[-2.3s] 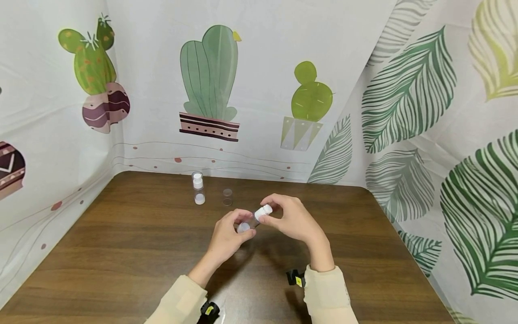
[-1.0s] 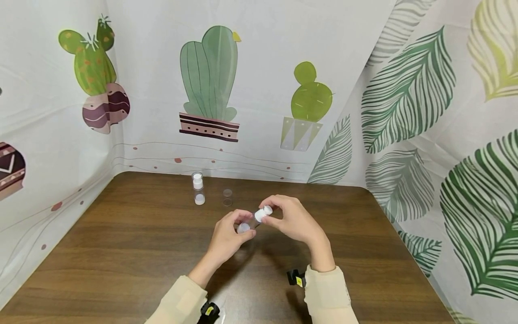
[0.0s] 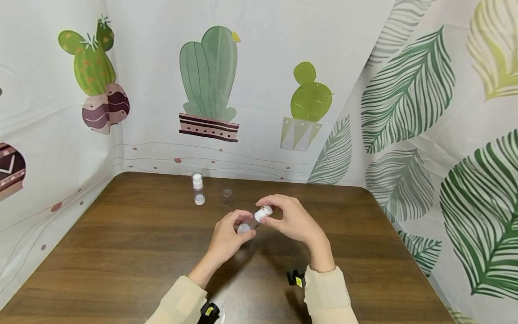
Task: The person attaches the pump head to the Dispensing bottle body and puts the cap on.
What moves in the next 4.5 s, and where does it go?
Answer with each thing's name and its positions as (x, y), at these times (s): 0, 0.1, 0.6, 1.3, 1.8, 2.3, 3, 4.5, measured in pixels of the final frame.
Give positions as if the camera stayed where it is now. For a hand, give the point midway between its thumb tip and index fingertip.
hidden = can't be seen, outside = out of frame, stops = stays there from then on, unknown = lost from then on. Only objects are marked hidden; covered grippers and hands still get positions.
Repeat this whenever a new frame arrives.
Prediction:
clear dispensing bottle body: (248, 225) (249, 225) (248, 226) (248, 225) (248, 224) (247, 225) (247, 223) (213, 202)
white pump head: (263, 213) (263, 213) (263, 214) (264, 213) (264, 214) (263, 214) (262, 211) (225, 189)
left hand: (256, 226) (255, 226) (256, 226) (256, 226) (256, 226) (255, 225) (255, 224) (219, 204)
right hand: (261, 215) (260, 215) (261, 218) (262, 217) (262, 216) (262, 216) (263, 212) (252, 193)

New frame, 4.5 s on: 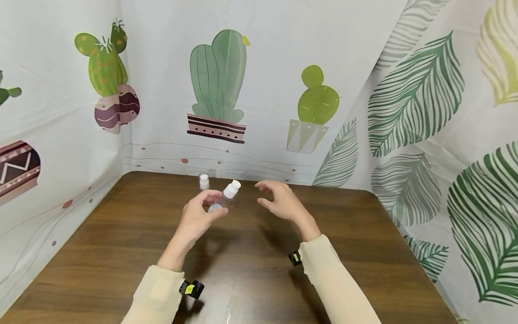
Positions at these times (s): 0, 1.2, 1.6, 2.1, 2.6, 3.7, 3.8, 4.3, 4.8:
clear dispensing bottle body: (220, 202) (212, 199) (213, 201) (213, 201) (213, 200) (218, 203) (219, 203) (225, 207) (229, 209)
white pump head: (231, 189) (223, 186) (224, 186) (224, 186) (225, 187) (230, 189) (231, 190) (238, 194) (242, 197)
clear plastic cap: (232, 202) (232, 202) (232, 202) (234, 196) (235, 195) (254, 193) (255, 193) (260, 193) (266, 193)
left hand: (226, 204) (218, 200) (218, 201) (218, 200) (219, 201) (224, 203) (225, 204) (231, 207) (235, 210)
right hand: (259, 194) (240, 192) (236, 194) (233, 196) (234, 198) (253, 192) (255, 191) (262, 191) (269, 192)

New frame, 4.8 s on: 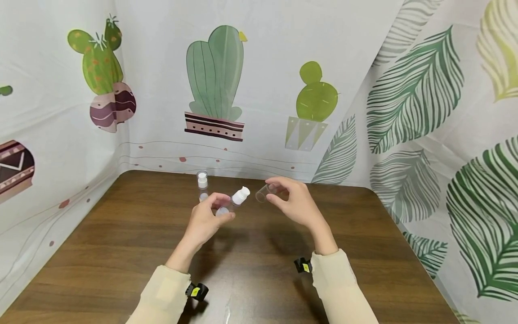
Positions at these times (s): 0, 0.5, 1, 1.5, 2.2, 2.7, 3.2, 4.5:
clear dispensing bottle body: (227, 208) (232, 211) (235, 213) (237, 214) (238, 214) (238, 213) (238, 213) (244, 197)
white pump head: (240, 195) (246, 199) (249, 202) (252, 203) (253, 203) (253, 203) (255, 204) (251, 185)
clear plastic cap: (265, 192) (266, 193) (266, 192) (262, 194) (257, 200) (257, 201) (257, 202) (252, 184)
left hand: (233, 208) (238, 212) (241, 215) (243, 216) (245, 216) (246, 215) (247, 215) (250, 199)
right hand: (268, 190) (271, 191) (273, 190) (267, 193) (259, 200) (260, 201) (261, 203) (293, 203)

